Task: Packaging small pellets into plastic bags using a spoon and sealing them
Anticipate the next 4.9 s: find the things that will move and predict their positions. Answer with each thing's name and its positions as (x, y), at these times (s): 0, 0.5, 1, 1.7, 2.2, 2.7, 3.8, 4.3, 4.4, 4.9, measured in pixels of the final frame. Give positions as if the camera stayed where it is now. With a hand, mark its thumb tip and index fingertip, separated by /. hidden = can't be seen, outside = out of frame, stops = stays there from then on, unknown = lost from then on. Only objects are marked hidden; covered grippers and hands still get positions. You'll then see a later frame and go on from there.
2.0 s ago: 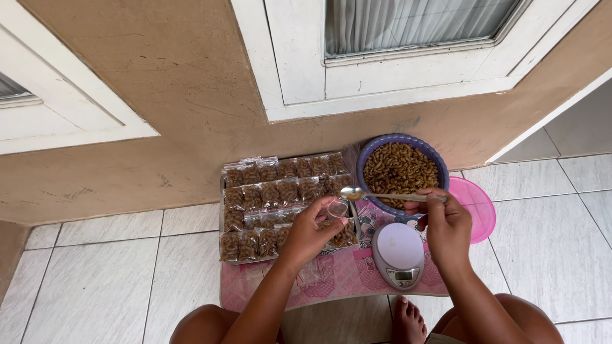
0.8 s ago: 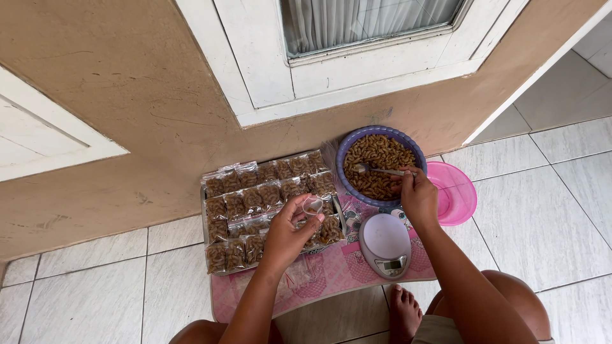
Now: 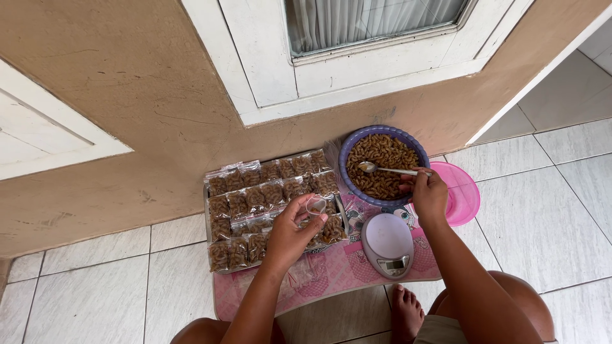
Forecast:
long metal spoon: (392, 170) (384, 173) (360, 199) (383, 174) (387, 173) (385, 174) (385, 166) (378, 174) (379, 175) (386, 172)
right hand: (422, 172)/(412, 170) (423, 173)/(410, 170) (395, 203)/(381, 200) (407, 176)/(397, 174) (416, 175)/(407, 173) (417, 174)/(406, 172) (415, 173)/(405, 167) (407, 177)/(396, 173) (409, 176)/(399, 173) (420, 173)/(408, 170)

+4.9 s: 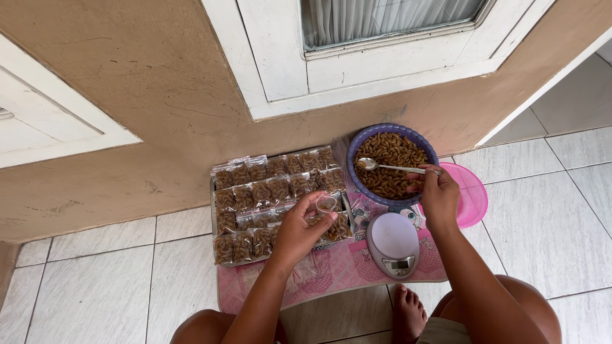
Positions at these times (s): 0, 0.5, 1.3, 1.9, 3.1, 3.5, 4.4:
long metal spoon: (396, 168) (386, 181) (398, 165) (388, 173) (386, 176) (369, 193) (394, 168)
right hand: (431, 170)/(419, 167) (428, 181)/(414, 176) (437, 174)/(424, 167) (409, 177)/(399, 174) (429, 177)/(415, 172) (411, 195)/(397, 189) (418, 171)/(407, 168)

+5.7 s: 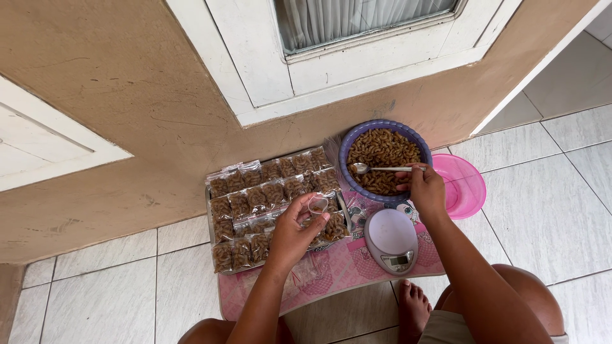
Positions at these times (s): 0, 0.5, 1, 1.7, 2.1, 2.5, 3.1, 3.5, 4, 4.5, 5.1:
long metal spoon: (386, 169) (384, 173) (366, 188) (387, 172) (390, 170) (391, 166) (363, 194) (366, 191) (388, 163) (387, 167) (391, 165)
right hand: (417, 168)/(407, 166) (423, 169)/(409, 167) (404, 192)/(392, 189) (410, 172)/(398, 170) (420, 170)/(410, 167) (427, 166)/(414, 164) (405, 188)/(391, 188) (411, 196)/(396, 192) (410, 167)/(403, 163) (409, 168)/(399, 166) (422, 167)/(412, 163)

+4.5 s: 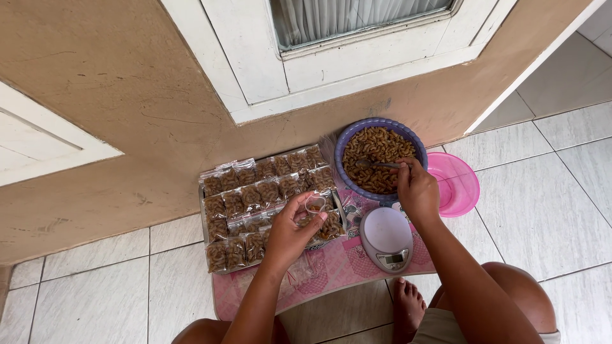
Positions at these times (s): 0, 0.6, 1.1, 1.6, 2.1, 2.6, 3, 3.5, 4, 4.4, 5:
long metal spoon: (383, 164) (388, 162) (365, 177) (355, 188) (376, 166) (382, 165) (379, 163) (346, 196) (381, 162) stops
right hand: (405, 166)/(396, 163) (418, 165)/(408, 161) (409, 175)/(396, 172) (397, 193)/(384, 189) (402, 167)/(392, 165) (413, 167)/(403, 164) (416, 164)/(405, 161) (388, 196)/(375, 193) (410, 166)/(399, 162) (407, 170)/(396, 167) (416, 164)/(403, 161)

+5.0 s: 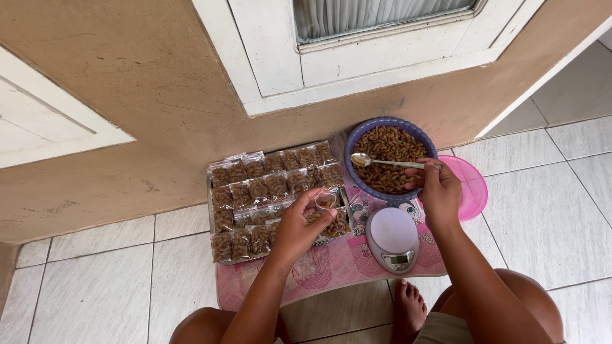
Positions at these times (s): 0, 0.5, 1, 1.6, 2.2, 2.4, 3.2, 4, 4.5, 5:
long metal spoon: (393, 163) (365, 187) (404, 158) (450, 148) (439, 162) stops
small clear zip bag: (321, 205) (320, 205) (307, 194) (313, 197) (338, 215) (366, 223) (400, 224) (393, 224) stops
left hand: (335, 215)/(323, 192) (334, 216)/(323, 193) (316, 200)/(310, 182) (304, 200)/(310, 180) (329, 215)/(337, 194) (351, 221)/(365, 203) (389, 222)/(386, 215) (379, 215)/(375, 205) (364, 208)/(360, 197) (364, 209)/(359, 197)
right hand: (430, 164)/(417, 160) (408, 188)/(394, 184) (441, 171)/(427, 162) (470, 154)/(460, 150) (454, 174)/(469, 163) (422, 199)/(425, 185) (405, 209)/(404, 213) (403, 208)/(399, 208) (422, 196)/(418, 193) (422, 196)/(419, 193)

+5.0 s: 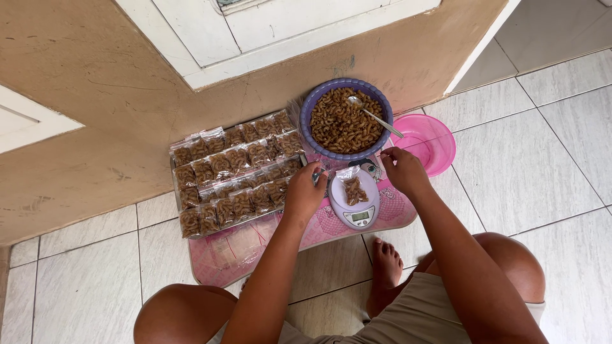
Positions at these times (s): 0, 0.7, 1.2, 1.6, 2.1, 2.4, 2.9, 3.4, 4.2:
long metal spoon: (375, 117) (375, 117) (375, 117) (375, 117) (375, 117) (375, 117) (369, 123) (349, 88) (299, 169)
small clear zip bag: (353, 187) (353, 187) (353, 184) (341, 175) (323, 174) (286, 177) (266, 181) (274, 187) (287, 192)
left hand: (324, 177)/(321, 166) (339, 180)/(336, 168) (343, 183)/(346, 166) (354, 193)/(333, 162) (340, 180)/(319, 153) (302, 186)/(291, 152) (281, 189)/(273, 159) (288, 195)/(281, 167) (302, 210)/(292, 171)
right hand: (385, 159)/(384, 157) (382, 162)/(380, 159) (370, 180)/(368, 174) (357, 173)/(355, 171) (337, 179)/(339, 179) (379, 139)/(394, 122) (390, 142)/(395, 138) (393, 114)/(394, 105) (354, 163)/(344, 162)

